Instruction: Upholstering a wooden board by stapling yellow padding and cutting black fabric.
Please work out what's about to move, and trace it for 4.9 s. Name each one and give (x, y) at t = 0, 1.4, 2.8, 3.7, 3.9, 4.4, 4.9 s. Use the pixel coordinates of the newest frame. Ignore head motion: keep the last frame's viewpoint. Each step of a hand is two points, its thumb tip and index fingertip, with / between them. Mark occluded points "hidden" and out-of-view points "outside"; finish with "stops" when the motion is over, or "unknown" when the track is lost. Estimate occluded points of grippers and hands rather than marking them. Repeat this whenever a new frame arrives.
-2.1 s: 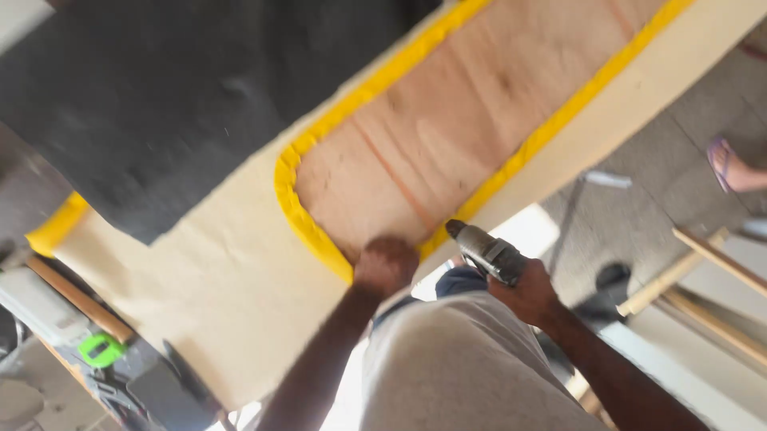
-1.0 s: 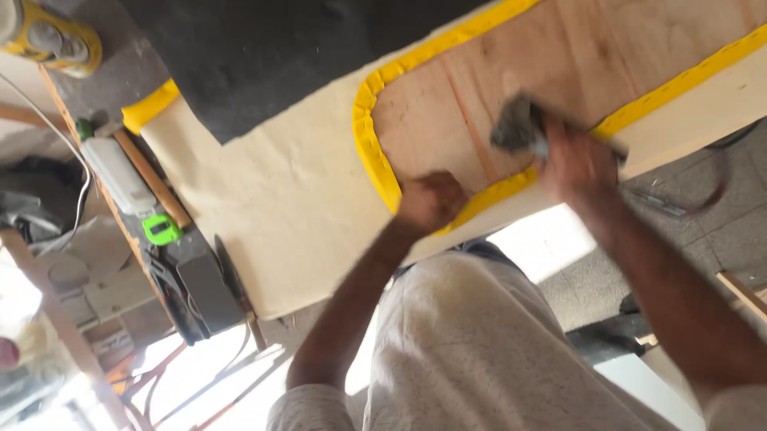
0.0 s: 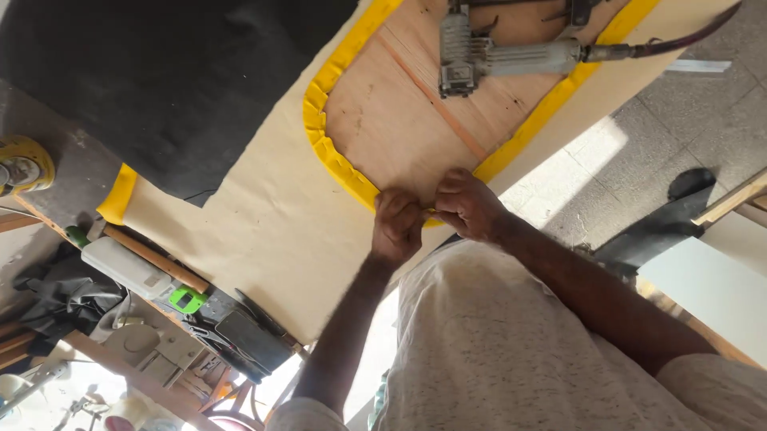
pneumatic staple gun: (506, 42) (478, 252) (485, 245) (479, 214) (476, 98) (476, 80) (476, 80)
left hand: (436, 215)/(425, 220) (407, 213)/(405, 198) (396, 202)/(395, 206) (401, 243)/(374, 234) (404, 235)/(366, 230) (417, 227)/(380, 234) (428, 228)/(381, 227)
right hand: (428, 218)/(442, 219) (493, 270)/(492, 240) (493, 266)/(496, 247) (497, 227)/(498, 206) (477, 135)/(455, 105) (398, 233)/(400, 231) (395, 232)/(399, 232)

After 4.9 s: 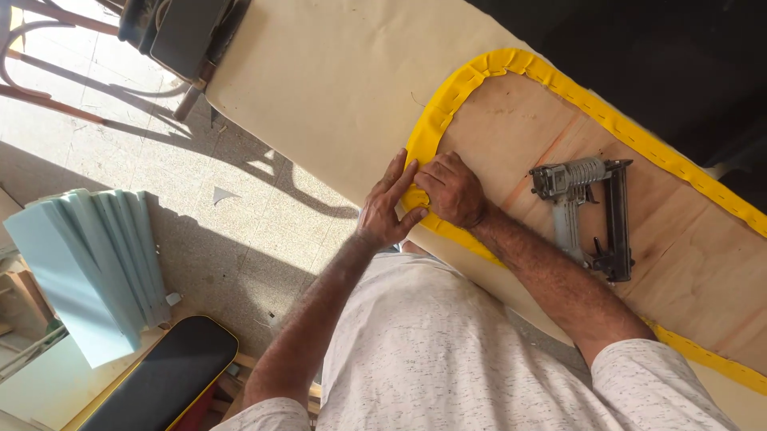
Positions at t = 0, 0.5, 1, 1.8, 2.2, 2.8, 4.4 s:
pneumatic staple gun: (585, 213) (572, 213) (451, 200) (474, 185) (455, 150) (442, 214) outside
left hand: (425, 206)/(414, 159) (427, 208)/(421, 164) (426, 208)/(421, 164) (424, 209)/(425, 166) (425, 207)/(423, 165) (421, 219)/(399, 159) (537, 223)/(538, 206)
right hand: (420, 176)/(415, 179) (527, 223)/(582, 183) (469, 217)/(495, 219) (487, 200)/(510, 207) (472, 168)/(490, 171) (457, 245)/(464, 232) outside

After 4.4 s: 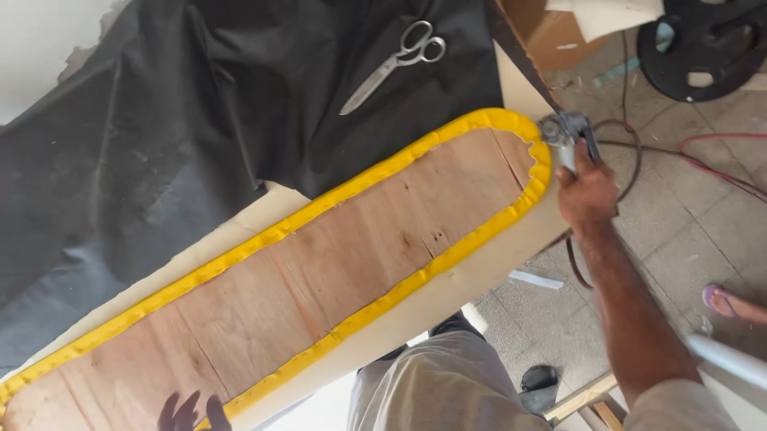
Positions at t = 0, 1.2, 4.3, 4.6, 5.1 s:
pneumatic staple gun: (573, 144) (580, 103) hidden hidden hidden
wooden board with yellow edging: (288, 287) (297, 306) outside hidden hidden
metal scissors: (393, 65) (420, 75) (466, 271) (472, 339) (470, 360)
large black fabric sheet: (228, 132) (228, 132) (212, 315) (241, 319) (294, 256)
left hand: (214, 398)/(198, 395) (311, 222)/(297, 224) outside outside outside
right hand: (561, 168)/(579, 141) (423, 80)/(411, 70) (459, 282)/(473, 301) (459, 324)/(466, 338) (454, 360)/(458, 356)

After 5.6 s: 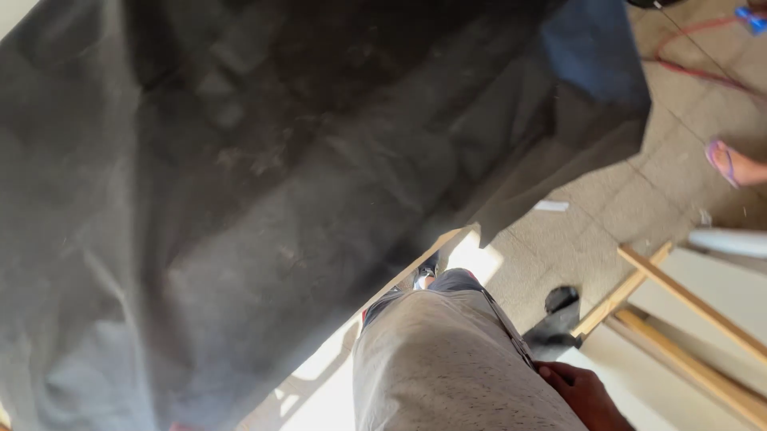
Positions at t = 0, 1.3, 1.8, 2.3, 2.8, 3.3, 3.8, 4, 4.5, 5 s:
metal scissors: (523, 353) (425, 304) (426, 303) (425, 317) (437, 301) (430, 257) (453, 226) (482, 199) (512, 170) (540, 146)
large black fabric sheet: (276, 180) (338, 85) stops
left hand: (234, 390)/(208, 376) (449, 189)/(448, 145) (452, 193)/(453, 149) (450, 189)/(454, 147) (446, 192)/(452, 149) (447, 190)/(452, 148) (451, 189)/(455, 148) stops
right hand: (539, 370)/(535, 370) (417, 321)/(401, 335) (420, 321)/(406, 333) (425, 343)/(410, 350) (427, 320)/(413, 329) (407, 278)/(408, 286) (424, 236)/(428, 251) (450, 205)/(449, 222) (478, 184)/(482, 200) (509, 169)/(515, 184)

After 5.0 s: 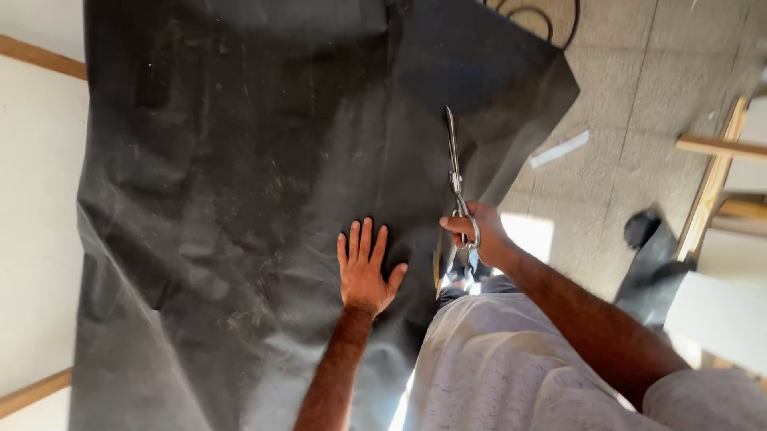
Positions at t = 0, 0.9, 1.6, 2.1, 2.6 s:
metal scissors: (457, 183) (473, 140) (475, 141) (466, 109) (445, 75)
left hand: (406, 266)/(385, 230) (438, 112)/(397, 83) stops
right hand: (439, 221)/(455, 229) (473, 179)/(490, 179) (474, 180)/(496, 179) (479, 148)/(498, 135) (467, 105)/(481, 91)

